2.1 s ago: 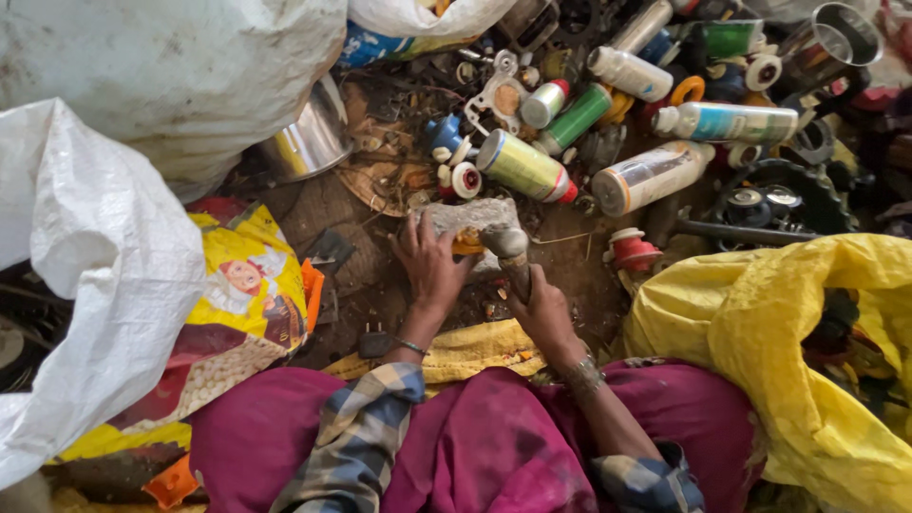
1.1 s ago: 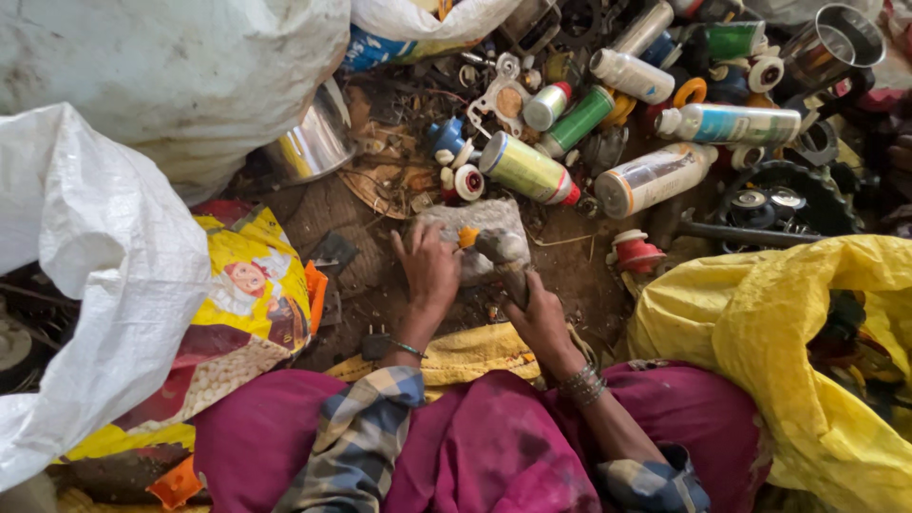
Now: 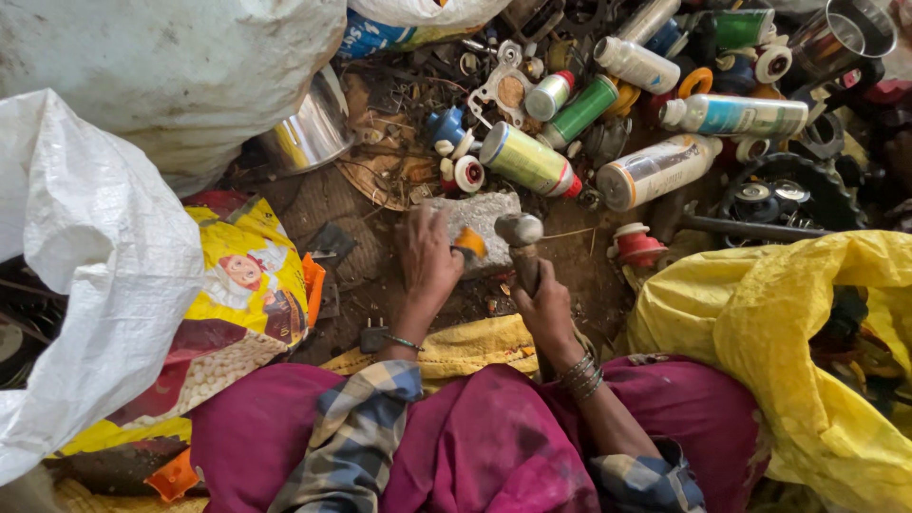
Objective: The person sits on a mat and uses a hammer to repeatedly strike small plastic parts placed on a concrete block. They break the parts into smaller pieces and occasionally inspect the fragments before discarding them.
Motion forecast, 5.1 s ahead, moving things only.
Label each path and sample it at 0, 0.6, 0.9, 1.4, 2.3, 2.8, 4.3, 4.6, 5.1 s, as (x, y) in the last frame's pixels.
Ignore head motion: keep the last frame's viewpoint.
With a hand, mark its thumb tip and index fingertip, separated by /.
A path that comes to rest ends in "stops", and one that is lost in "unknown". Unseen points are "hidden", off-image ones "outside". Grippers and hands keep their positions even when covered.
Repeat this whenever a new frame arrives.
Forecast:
steel hammer with wooden handle: (524, 255) (518, 252) (519, 254) (546, 256) (516, 260) (547, 248) (511, 263) (564, 257) (570, 249)
orange plastic and metal cap: (467, 244) (475, 239) (474, 233) (468, 230) (461, 226) (469, 228) (459, 236) (465, 235) (468, 236)
left hand: (450, 251)/(446, 209) (463, 248)/(479, 230) (459, 243)/(466, 213) (458, 248)/(460, 216) (464, 248)/(455, 218) (460, 250)/(458, 217) (461, 249)/(446, 224) (451, 249)/(447, 224) (456, 254)/(455, 226)
right hand: (513, 282)/(532, 262) (512, 280)/(521, 268) (510, 280)/(520, 269) (525, 279)/(547, 251) (511, 294)/(524, 270) (529, 273)/(539, 260) (505, 291)/(510, 277) (538, 271)/(547, 258) (542, 268)/(555, 255)

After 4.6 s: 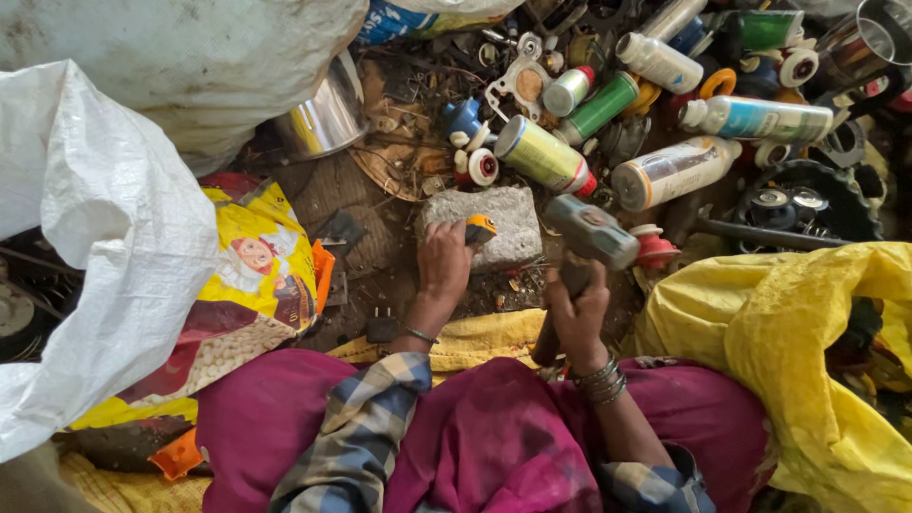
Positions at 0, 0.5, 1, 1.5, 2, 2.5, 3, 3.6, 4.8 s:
steel hammer with wooden handle: (581, 256) (587, 248) (612, 248) (630, 248) (615, 249) (610, 239) (618, 241) (616, 240) (563, 249)
right hand: (554, 270)/(564, 256) (558, 267)/(572, 254) (573, 266)/(585, 258) (589, 267)/(607, 253) (575, 262)/(594, 253) (570, 259)/(590, 252) (580, 266)/(596, 256) (574, 259)/(587, 255) (531, 275)/(537, 267)

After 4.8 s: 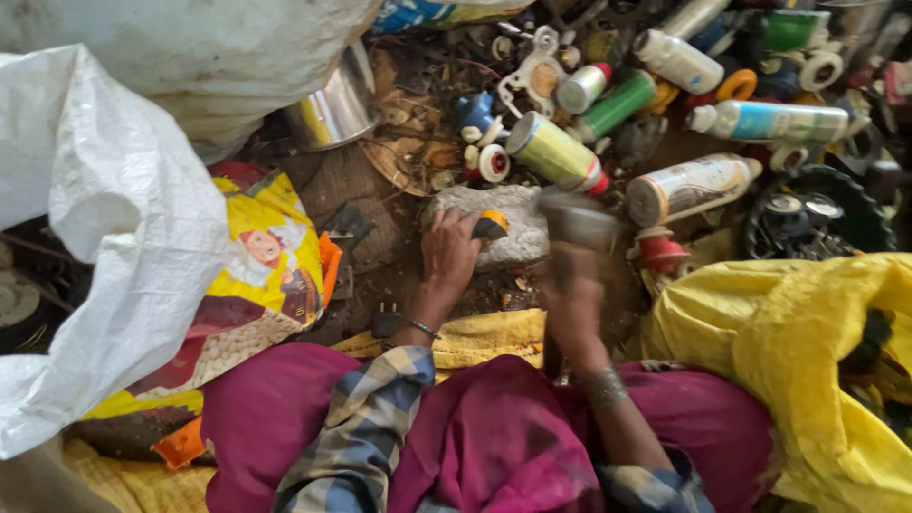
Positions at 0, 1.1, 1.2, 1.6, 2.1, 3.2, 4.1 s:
steel hammer with wooden handle: (573, 248) (608, 242) (537, 251) (676, 258) (707, 267) (694, 250) (536, 250)
right hand: (540, 273)/(546, 265) (561, 266)/(584, 251) (528, 279)/(545, 257) (600, 261)/(611, 257) (635, 271)/(641, 267) (626, 269)/(642, 257) (529, 275)/(544, 262)

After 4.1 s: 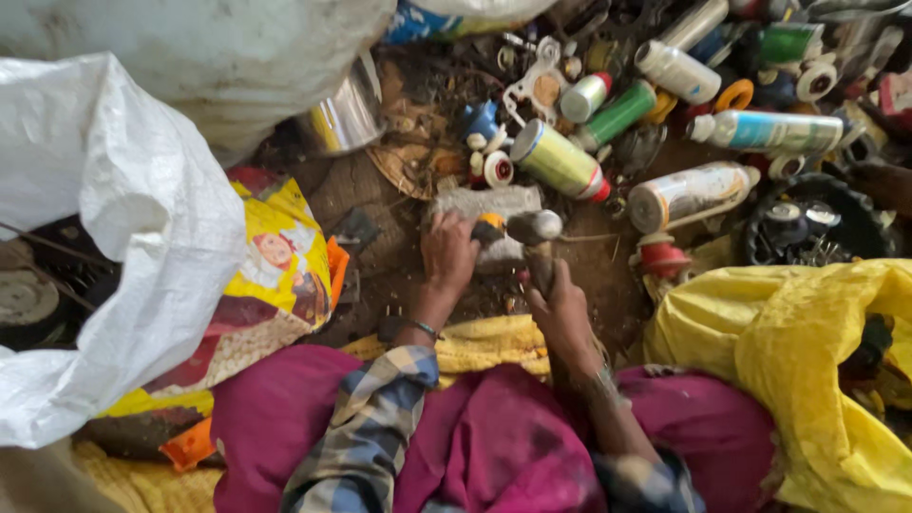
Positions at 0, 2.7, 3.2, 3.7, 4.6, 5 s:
steel hammer with wooden handle: (537, 254) (569, 246) (538, 244) (771, 277) (569, 279) (547, 284)
orange plastic and metal cap: (489, 227) (486, 225) (489, 221) (488, 229) (500, 211) (508, 219)
left hand: (477, 241)/(478, 217) (479, 246)/(473, 219) (477, 237)/(478, 209) (479, 244)/(476, 219) (503, 223)/(494, 189) (507, 228)/(503, 198)
right hand: (530, 279)/(544, 266) (550, 288)/(562, 274) (540, 279)/(547, 256) (632, 259)/(659, 245) (547, 288)/(548, 294) (534, 309)/(553, 304)

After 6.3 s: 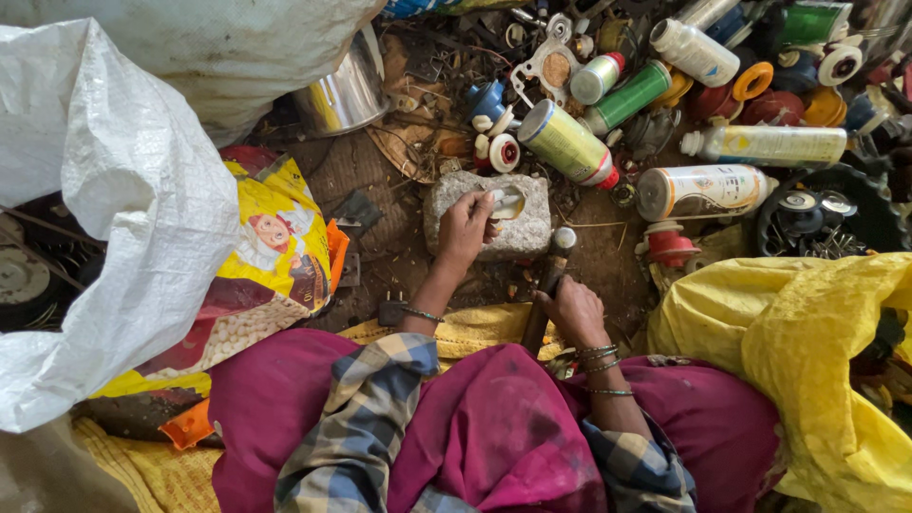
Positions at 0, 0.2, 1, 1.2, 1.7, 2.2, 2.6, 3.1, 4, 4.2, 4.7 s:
orange plastic and metal cap: (504, 204) (503, 208) (424, 172) (426, 169) (427, 167) (430, 165) (433, 163) (439, 165) (445, 169) (444, 173) (454, 176)
left hand: (489, 196)/(495, 202) (485, 193)/(490, 200) (392, 178)/(419, 182) (391, 178)/(417, 179) (396, 174)/(420, 178) (400, 171)/(424, 178) (401, 169)/(423, 174) (409, 169)/(430, 173) (415, 171)/(432, 177) (414, 173)/(429, 180) (426, 176)/(436, 181)
right hand: (537, 293)/(562, 293) (537, 293)/(561, 292) (524, 209)/(514, 182) (524, 206)/(520, 200) (496, 228)/(494, 215) (529, 210)/(523, 213) (471, 233)/(468, 220) (485, 212)/(485, 204) (474, 220)/(478, 214) (499, 212)/(497, 215) (683, 285)/(675, 272)

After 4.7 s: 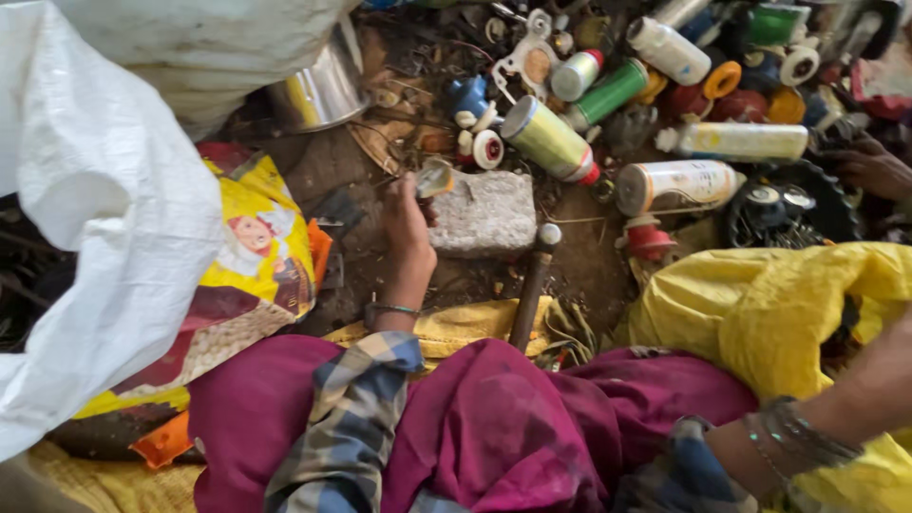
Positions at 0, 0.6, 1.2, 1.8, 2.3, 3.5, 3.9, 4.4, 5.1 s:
orange plastic and metal cap: (435, 178) (433, 178) (435, 181) (442, 178) (450, 187) (505, 252) (510, 255) (516, 248) (540, 242)
left hand: (406, 179)/(416, 184) (408, 176)/(419, 182) (410, 178)/(422, 185) (422, 178)/(434, 182) (431, 179)/(440, 185) (488, 228)/(496, 250) (494, 238)/(505, 261) (496, 235)/(505, 274) (512, 230)/(519, 233)
right hand: (663, 283)/(655, 270) (472, 196)/(478, 194) (533, 227)/(521, 197) (545, 235)/(535, 205) (311, 339)/(326, 258) (502, 272)/(527, 239) (504, 268)/(531, 249) (526, 255)/(541, 233) (561, 242)/(555, 228)

